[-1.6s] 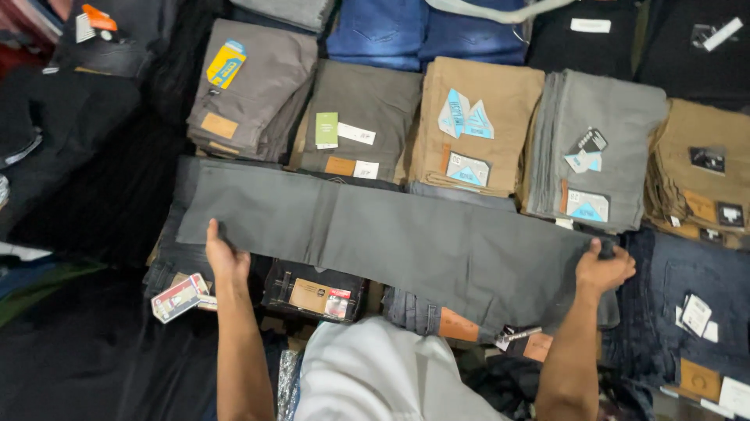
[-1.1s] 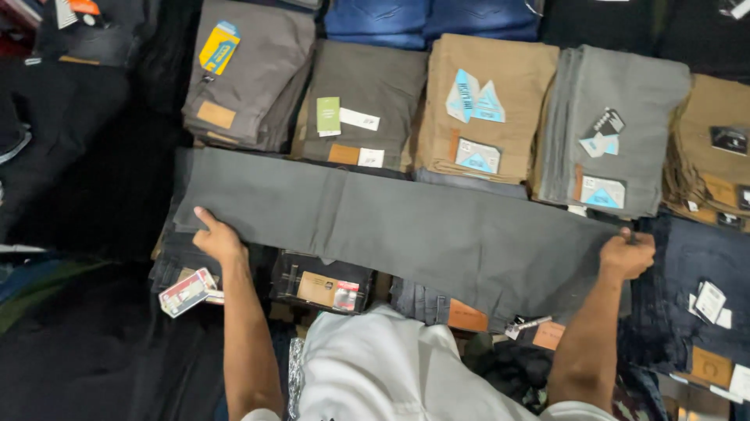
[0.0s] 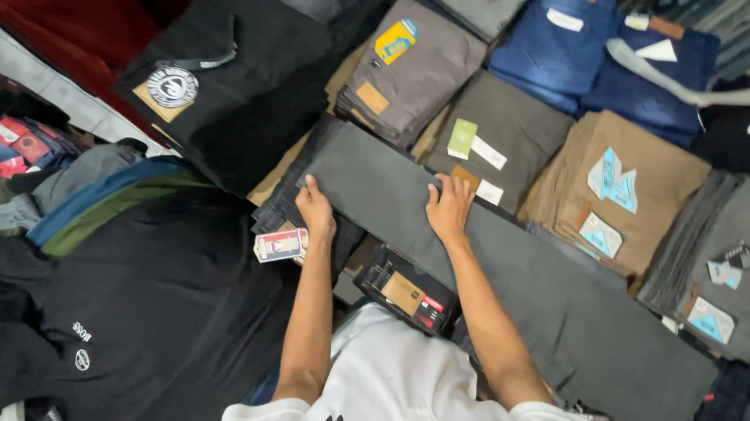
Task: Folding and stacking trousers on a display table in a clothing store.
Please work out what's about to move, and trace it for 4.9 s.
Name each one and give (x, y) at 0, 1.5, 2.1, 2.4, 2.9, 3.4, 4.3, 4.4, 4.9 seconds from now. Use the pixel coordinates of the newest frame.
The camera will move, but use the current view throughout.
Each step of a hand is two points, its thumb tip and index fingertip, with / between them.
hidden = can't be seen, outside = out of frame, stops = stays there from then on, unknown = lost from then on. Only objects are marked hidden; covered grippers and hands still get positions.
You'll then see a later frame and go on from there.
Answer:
dark grey trousers with blue tags: (498, 269) (488, 257) (511, 280) (564, 314) (546, 313) (546, 320) (545, 315) (543, 319) (535, 320)
left hand: (308, 178)/(322, 192) (326, 196)/(302, 201) (417, 223)/(419, 248) (508, 328)/(520, 274) (451, 213)/(430, 213) (451, 206)/(441, 207) (448, 207)/(439, 212) (451, 208)/(440, 212) (432, 238)/(435, 223)
right hand: (429, 186)/(434, 178) (416, 236)/(427, 202) (542, 264)/(511, 248) (586, 297)/(570, 292) (553, 285)/(561, 291) (546, 297)/(567, 289) (535, 312)/(556, 297) (572, 340)/(594, 338) (644, 404)/outside

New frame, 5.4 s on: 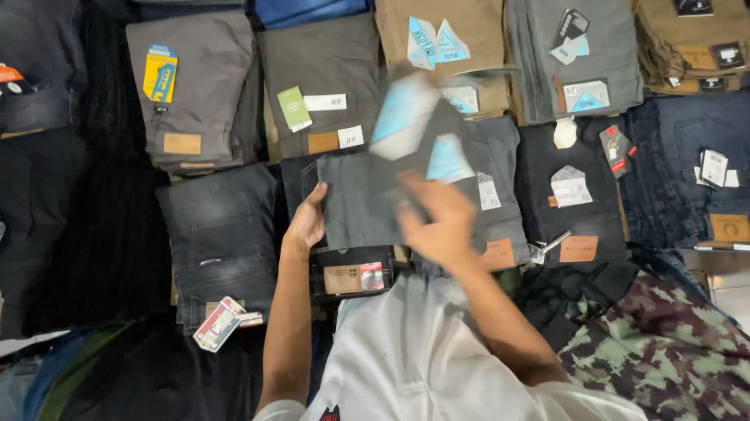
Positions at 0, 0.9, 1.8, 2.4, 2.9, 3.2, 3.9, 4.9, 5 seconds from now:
dark grey trousers with blue tags: (404, 181) (388, 192) (388, 190) (386, 195) (397, 195) (398, 194) (407, 192) stops
left hand: (327, 181)/(327, 176) (318, 147)/(311, 127) (334, 186)/(303, 146) (336, 189)/(312, 154) (328, 154)/(320, 159) (315, 151)/(318, 159) (326, 162)/(326, 148) (324, 164)/(323, 166) (325, 163)/(325, 165)
right hand: (395, 201)/(396, 186) (353, 236)/(346, 235) (335, 170)/(335, 151) (378, 174)/(369, 153) (382, 180)/(369, 157) (384, 181)/(370, 164) (337, 171)/(328, 156) stops

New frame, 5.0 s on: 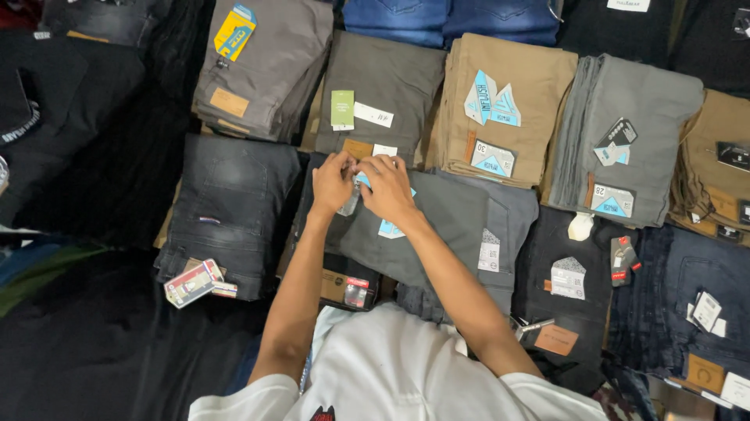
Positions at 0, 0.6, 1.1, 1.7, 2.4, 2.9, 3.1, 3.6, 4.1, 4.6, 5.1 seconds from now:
dark grey trousers with blue tags: (415, 222) (414, 220) (420, 223) (481, 226) (538, 268) (681, 228) (743, 170) (666, 132) (675, 128) (681, 122) (681, 122)
khaki trousers with black tags: (721, 156) (721, 156) (721, 156) (721, 156) (721, 156) (721, 156) (721, 156) (721, 156) (721, 156) (749, 149) (744, 149)
left hand: (354, 169)/(353, 171) (355, 174)/(339, 162) (370, 185)/(338, 176) (402, 233)/(394, 229) (492, 267)/(471, 255) (659, 228)/(632, 192) (686, 174)/(716, 132) (653, 149)/(635, 122) (647, 148)/(621, 119) (616, 219)/(610, 182) (613, 219)/(607, 181)
right hand: (361, 181)/(356, 168) (445, 204)/(458, 187) (462, 223)/(489, 214) (595, 239)/(575, 219) (559, 294)/(573, 275) (694, 256)/(713, 234) outside (703, 155)/(715, 153) (721, 160)/(734, 149) (723, 198)/outside outside/(743, 183)

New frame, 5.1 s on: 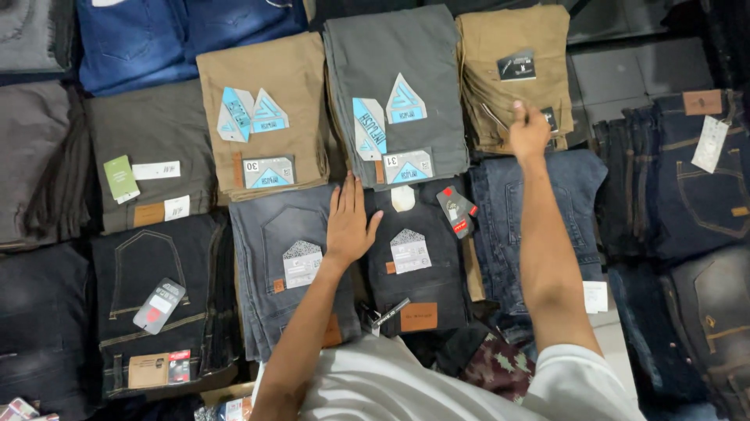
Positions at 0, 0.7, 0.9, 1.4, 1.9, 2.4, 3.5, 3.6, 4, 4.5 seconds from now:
khaki trousers with black tags: (517, 72) (513, 74) (513, 74) (526, 70) (531, 73) (526, 72) (526, 76) (526, 80) (533, 64) (526, 74)
left hand: (383, 212)/(358, 179) (379, 212)/(358, 180) (368, 201)/(346, 171) (468, 109)/(458, 102) (476, 112)/(465, 97) (475, 125)/(470, 98) (456, 76)/(460, 89) (460, 103)/(455, 90) (477, 69)/(458, 60) (454, 94)/(450, 83)
right hand: (516, 102)/(520, 110) (486, 111)/(500, 109) (473, 130)/(490, 105) (478, 133)/(505, 109) (487, 139)/(514, 117) (477, 151)/(504, 112) (483, 145)/(508, 121) (484, 144)/(510, 119) stops

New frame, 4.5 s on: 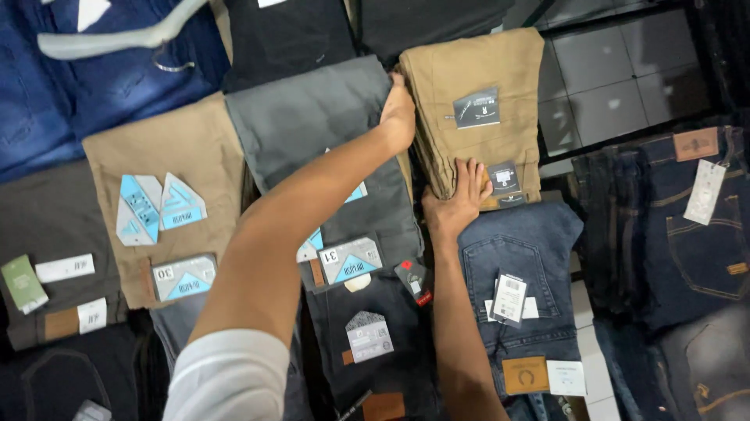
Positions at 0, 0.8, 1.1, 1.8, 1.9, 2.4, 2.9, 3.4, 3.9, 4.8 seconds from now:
khaki trousers with black tags: (475, 112) (473, 117) (476, 114) (468, 124) (472, 126) (458, 129) (455, 123) (405, 214) (312, 304) (359, 201)
left hand: (404, 127)/(400, 112) (395, 117)/(396, 110) (416, 138)/(401, 125) (385, 287)/(393, 242) (352, 269)/(378, 242) (352, 265)/(366, 232) (368, 351)/(359, 319) (364, 292)/(382, 243) (238, 272)/(295, 242) (310, 236)/(312, 224)
right hand: (433, 190)/(458, 164) (434, 190)/(458, 165) (434, 189)/(460, 163) (424, 188)/(449, 159) (425, 188)/(452, 161) (420, 189)/(447, 167) (459, 161)/(465, 158) (432, 261)/(443, 244) (271, 414)/(272, 378) (426, 245)/(420, 245)

